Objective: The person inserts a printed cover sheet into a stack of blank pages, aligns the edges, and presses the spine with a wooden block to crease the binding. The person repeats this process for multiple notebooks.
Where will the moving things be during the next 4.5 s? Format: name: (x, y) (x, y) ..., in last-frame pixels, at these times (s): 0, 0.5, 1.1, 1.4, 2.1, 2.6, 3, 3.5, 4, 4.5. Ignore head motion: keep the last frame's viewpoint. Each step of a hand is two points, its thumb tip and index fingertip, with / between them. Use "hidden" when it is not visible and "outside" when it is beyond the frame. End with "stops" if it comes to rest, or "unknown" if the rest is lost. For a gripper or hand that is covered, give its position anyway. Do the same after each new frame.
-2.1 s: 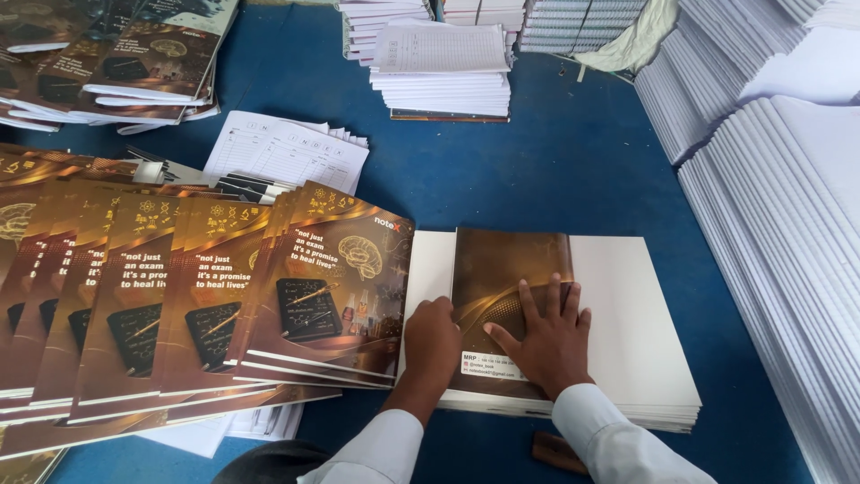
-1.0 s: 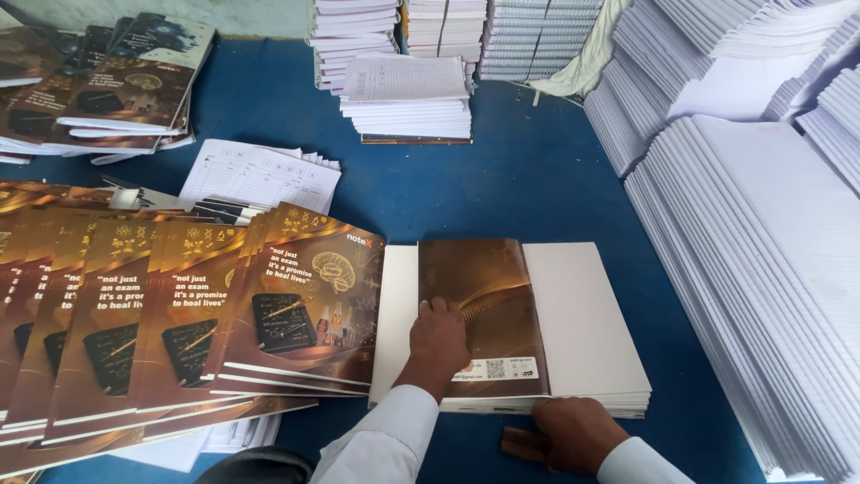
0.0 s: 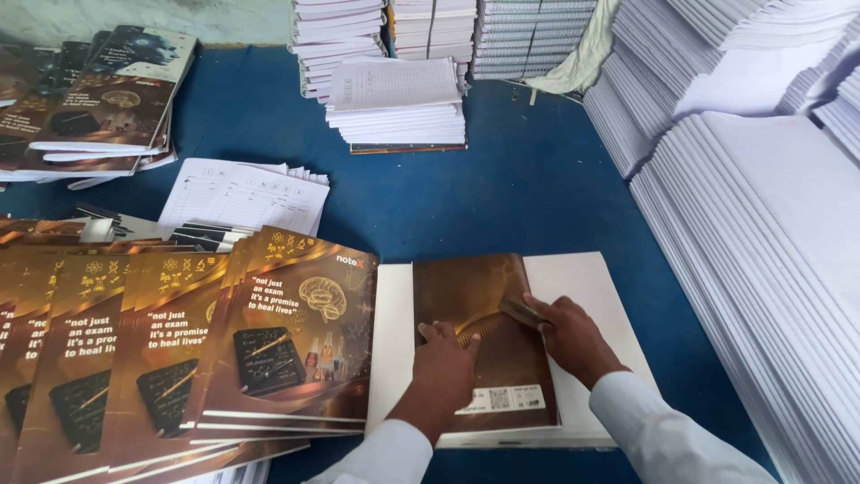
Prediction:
brown wooden block: (528, 315) (515, 253) (527, 351) (532, 387) outside stops
brown printed cover sheet: (481, 342) (479, 343) (482, 338) (486, 342) (484, 344) (484, 335) (455, 326) (419, 340) (409, 333) (382, 296)
left hand: (465, 385)/(474, 333) (461, 376)/(473, 331) (466, 383)/(479, 331) (462, 373)/(483, 335) (461, 376)/(484, 339) (463, 382)/(468, 335) (532, 352)/(465, 308) (456, 359)/(438, 357) (489, 372)/(441, 345) (428, 334)/(402, 300)
right hand: (545, 322)/(526, 296) (528, 261)/(518, 233) (548, 363)/(526, 334) (553, 403)/(528, 375) (543, 446)/(551, 449) (543, 395)/(543, 403) (521, 381)/(513, 375) (515, 391)/(513, 385) (515, 393)/(496, 379) (517, 375)/(504, 367)

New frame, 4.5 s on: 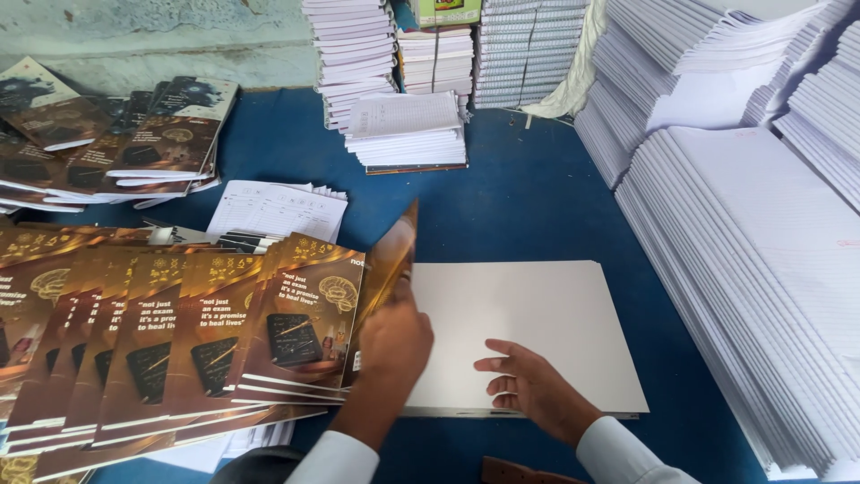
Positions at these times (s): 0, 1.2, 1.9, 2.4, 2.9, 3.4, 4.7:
brown printed cover sheet: (386, 289) (321, 316) (314, 314) stops
brown printed cover sheet: (508, 335) (494, 330) (499, 296) (467, 299) (424, 294) (413, 304) (415, 306)
left hand: (421, 313)/(400, 287) (274, 342)/(261, 303) (399, 322)/(386, 316) (417, 329)/(411, 318) (413, 329)/(412, 314) (411, 335)/(415, 327) (412, 335)/(413, 319)
right hand: (497, 347)/(491, 347) (596, 354)/(630, 355) (633, 308)/(640, 301) (579, 283)/(565, 279) (474, 328)/(490, 281) (459, 339)/(479, 291) (452, 339)/(477, 299)

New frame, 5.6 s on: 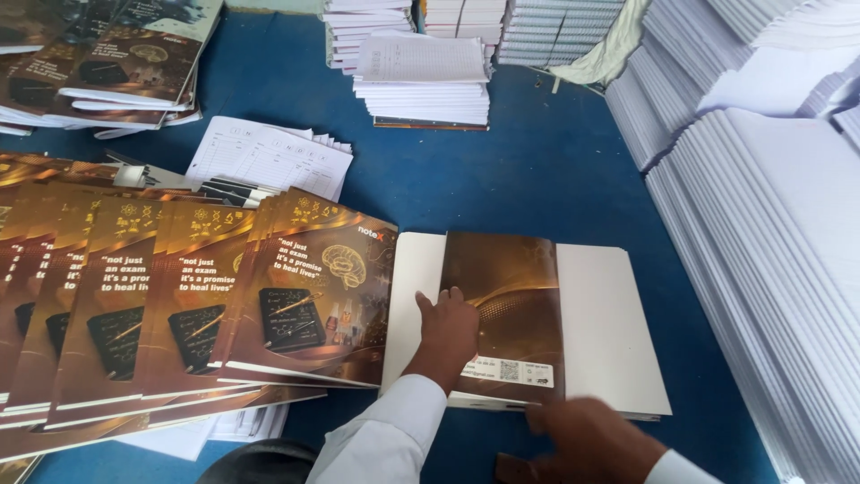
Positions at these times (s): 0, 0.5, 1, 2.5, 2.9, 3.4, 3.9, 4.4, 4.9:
brown wooden block: (529, 469) (518, 390) (534, 333) (532, 350) (527, 412) (554, 457) stops
brown printed cover sheet: (500, 316) (501, 314) (500, 316) (507, 314) (502, 316) (504, 316) (505, 317) (479, 304) (393, 254)
left hand: (469, 352)/(464, 328) (487, 309)/(490, 292) (486, 318)/(489, 299) (503, 294)/(474, 285) (490, 312)/(491, 297) (482, 332)/(492, 301) (498, 341)/(497, 324) (539, 344)/(506, 290) (385, 295)/(352, 244)
right hand: (538, 452)/(539, 427) (545, 407)/(526, 396) (557, 341)/(541, 313) (565, 356)/(539, 328) (566, 417)/(534, 392) (564, 377)/(566, 374) (566, 340)/(563, 359) (568, 323)/(539, 341) (554, 334)/(539, 351)

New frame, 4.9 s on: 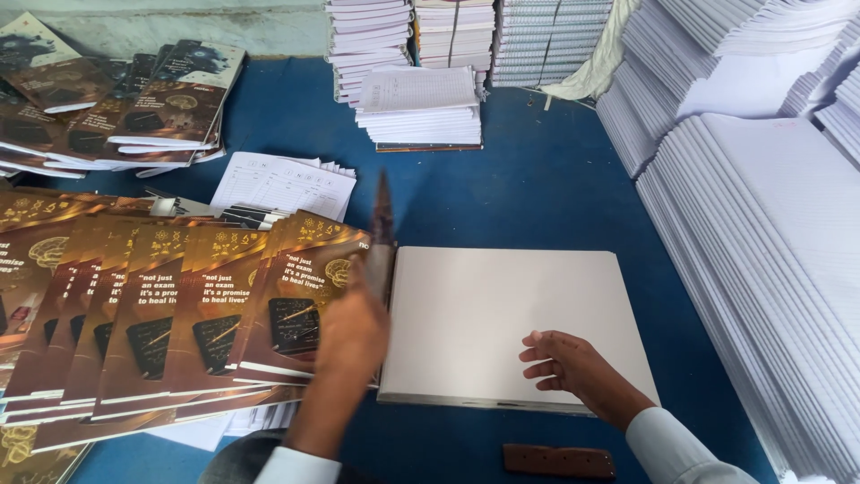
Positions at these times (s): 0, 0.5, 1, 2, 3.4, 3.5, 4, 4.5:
brown printed cover sheet: (380, 262) (323, 294) (323, 296) (143, 298) (41, 300) (53, 303) hidden hidden
bunch of folded brown covers: (183, 312) (183, 312) (176, 314) (90, 319) (31, 318) (43, 318) (92, 323) (146, 331)
left hand: (373, 299)/(344, 255) (297, 316)/(260, 297) (296, 324)/(231, 308) (101, 341)/(70, 346) outside outside (260, 289)/(256, 264) (384, 337)/(383, 327)
right hand: (534, 331)/(525, 349) (524, 342)/(526, 360) (520, 347)/(523, 364) (519, 354)/(526, 371) (522, 361)/(530, 374) (521, 362)/(530, 374) (517, 359)/(528, 370) (545, 346)/(554, 350)

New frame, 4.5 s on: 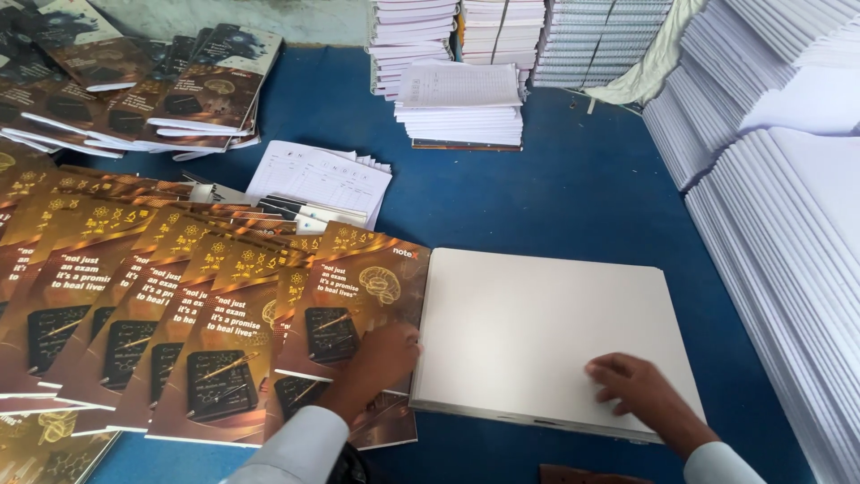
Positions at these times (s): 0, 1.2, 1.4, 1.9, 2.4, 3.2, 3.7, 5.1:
brown wooden block: (589, 476) (589, 476) (589, 476) (589, 476) (589, 476) (589, 476) (589, 476) (567, 467)
brown printed cover sheet: (551, 337) (580, 332) (581, 326) (562, 312) (540, 323) (525, 334) stops
left hand: (421, 346)/(419, 335) (454, 324)/(441, 311) (462, 326)/(455, 313) (467, 329)/(460, 313) (461, 334)/(458, 316) (468, 338)/(464, 333) (459, 334)/(464, 331) (503, 338)/(509, 319)
right hand: (589, 367)/(596, 371) (727, 347)/(729, 346) (717, 314)/(711, 322) (583, 319)/(569, 305) (538, 333)/(564, 288) (510, 346)/(535, 299) (509, 347)/(535, 303) (596, 477)/(595, 466)

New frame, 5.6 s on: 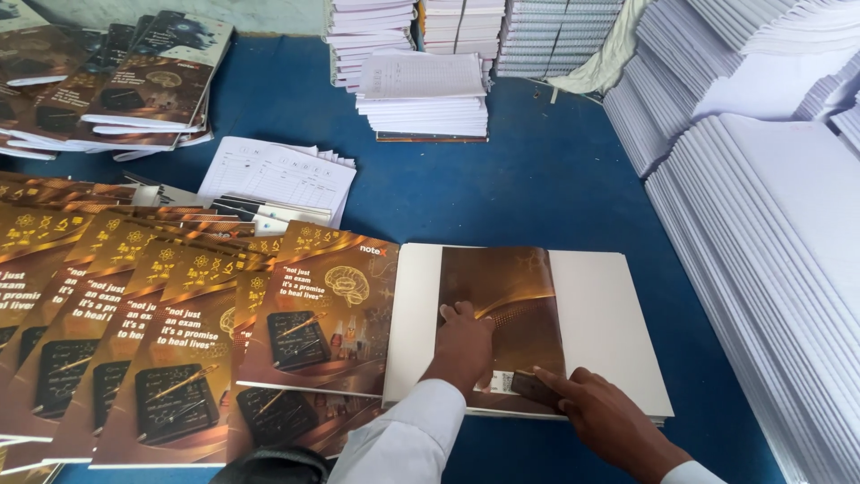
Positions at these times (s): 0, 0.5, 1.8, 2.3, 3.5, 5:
brown wooden block: (537, 389) (547, 310) (563, 362) (566, 462) (587, 465) (587, 465)
brown printed cover sheet: (500, 328) (503, 329) (507, 329) (504, 327) (448, 292) (327, 301)
brown printed cover sheet: hidden hidden hidden hidden (551, 329) (536, 315)
left hand: (478, 389)/(482, 329) (481, 369)/(488, 313) (483, 370)/(492, 315) (485, 388)/(491, 316) (488, 329)/(462, 279) (407, 320)/(383, 306)
right hand: (564, 400)/(540, 369) (571, 321)/(555, 296) (584, 376)/(564, 348) (590, 456)/(570, 451) (567, 344)/(559, 363) (693, 367)/(676, 338)

